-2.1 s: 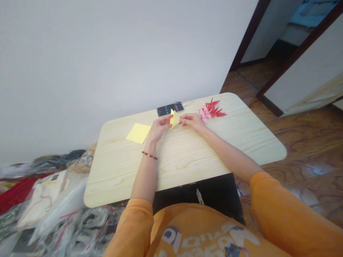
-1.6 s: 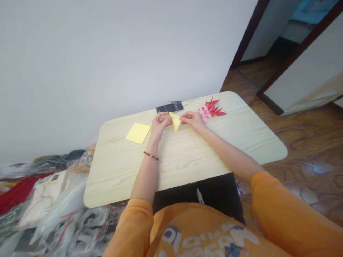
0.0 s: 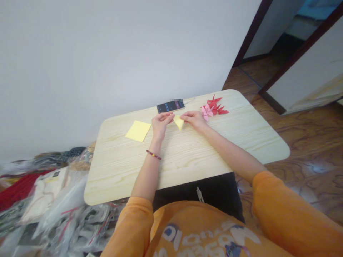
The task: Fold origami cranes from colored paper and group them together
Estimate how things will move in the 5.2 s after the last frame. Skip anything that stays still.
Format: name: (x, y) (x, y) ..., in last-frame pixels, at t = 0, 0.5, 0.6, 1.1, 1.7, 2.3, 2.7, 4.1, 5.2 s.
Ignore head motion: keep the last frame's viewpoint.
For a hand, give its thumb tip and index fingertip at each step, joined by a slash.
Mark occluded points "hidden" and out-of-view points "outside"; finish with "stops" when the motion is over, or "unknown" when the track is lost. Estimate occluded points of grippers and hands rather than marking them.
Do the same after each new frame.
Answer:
folded yellow origami paper: (178, 123) (178, 120) (177, 119) (178, 119) (178, 119) (176, 116) (172, 115) (182, 122) (173, 115)
left hand: (175, 115)/(172, 114) (173, 113)/(170, 113) (171, 112)/(169, 113) (171, 113)/(169, 113) (171, 113)/(168, 115) (168, 114)/(166, 115) (163, 115)/(162, 115) (178, 117)/(176, 118) (165, 110)/(171, 111)
right hand: (180, 117)/(181, 118) (179, 118)/(180, 118) (179, 118)/(181, 119) (182, 113)/(182, 116) (179, 114)/(185, 124) (178, 115)/(184, 125) (177, 115)/(183, 124) (182, 118)/(184, 119) (180, 120)/(180, 115)

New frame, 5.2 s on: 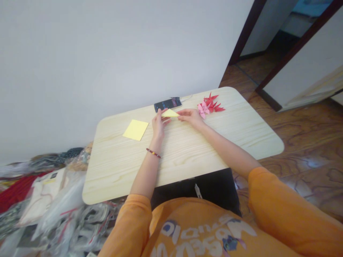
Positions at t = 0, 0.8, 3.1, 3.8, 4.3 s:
folded yellow origami paper: (170, 114) (175, 105) (175, 114) (174, 109) (171, 112)
left hand: (162, 108)/(168, 110) (175, 115)/(170, 106) unknown
right hand: (177, 118)/(177, 114) (182, 109)/(181, 110) (181, 117)/(178, 116) (180, 110)/(186, 110) (178, 113)/(183, 108)

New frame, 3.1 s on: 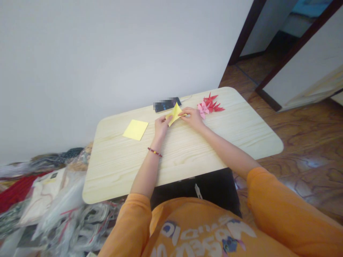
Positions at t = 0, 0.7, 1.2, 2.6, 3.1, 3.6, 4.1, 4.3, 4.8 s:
right hand: (181, 117)/(178, 116) (180, 110)/(186, 110) (178, 113)/(182, 109) (177, 115)/(182, 112) (177, 113)/(179, 114) (179, 114)/(181, 114) (180, 115)/(179, 114) (181, 115)/(177, 113) (180, 113)/(181, 111)

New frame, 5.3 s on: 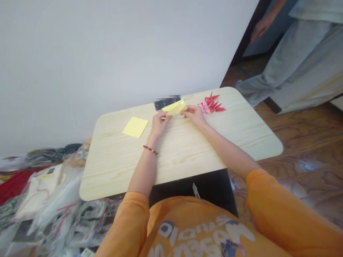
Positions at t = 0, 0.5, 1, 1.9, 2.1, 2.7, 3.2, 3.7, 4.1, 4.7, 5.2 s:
left hand: (171, 117)/(173, 115) (170, 118)/(173, 115) (169, 120)/(175, 117) (166, 119)/(174, 116) (165, 120)/(174, 115) (170, 116)/(173, 115) (171, 117)/(168, 103) (173, 113)/(172, 105) (173, 115)/(172, 105) (173, 114)/(170, 105) (171, 112)/(173, 110)
right hand: (180, 112)/(180, 111) (182, 115)/(179, 112) (184, 117)/(178, 114) (181, 115)/(175, 115) (181, 116)/(175, 115) (182, 115)/(177, 115) (179, 115)/(178, 106) (178, 112)/(181, 112) (179, 111)/(181, 108) (178, 113)/(180, 112) (178, 111)/(181, 111)

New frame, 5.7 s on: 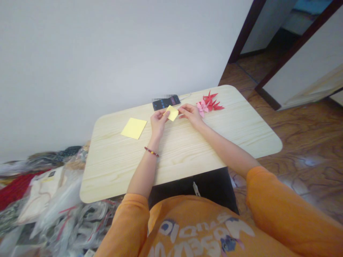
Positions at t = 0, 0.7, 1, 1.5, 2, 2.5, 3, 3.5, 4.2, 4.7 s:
left hand: (170, 111)/(168, 112) (169, 113)/(171, 113) (170, 114)/(172, 113) (172, 115)/(174, 113) (171, 115)/(173, 114) (172, 115)/(173, 115) (172, 114)/(173, 113) (175, 114)/(171, 115) (177, 115)/(171, 111) (174, 113)/(169, 110)
right hand: (178, 109)/(180, 110) (176, 114)/(179, 110) (176, 115)/(178, 111) (177, 115)/(180, 111) (176, 117)/(180, 113) (176, 117)/(180, 114) (177, 113)/(181, 112) (178, 112)/(180, 111) (176, 113)/(176, 112) (178, 110)/(179, 111)

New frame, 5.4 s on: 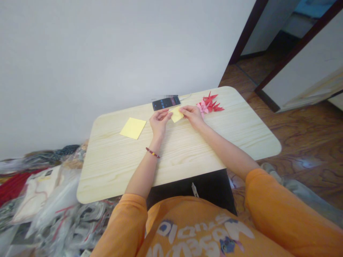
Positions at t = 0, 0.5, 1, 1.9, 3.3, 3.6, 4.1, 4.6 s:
left hand: (172, 113)/(167, 110) (169, 112)/(165, 111) (175, 115)/(170, 112) (167, 114)/(163, 110) (174, 116)/(171, 113) (169, 116)/(169, 113) (175, 117)/(173, 114) (172, 116)/(173, 116)
right hand: (178, 109)/(179, 111) (176, 113)/(177, 115) (175, 115)/(177, 118) (177, 114)/(179, 116) (178, 112)/(179, 114) stops

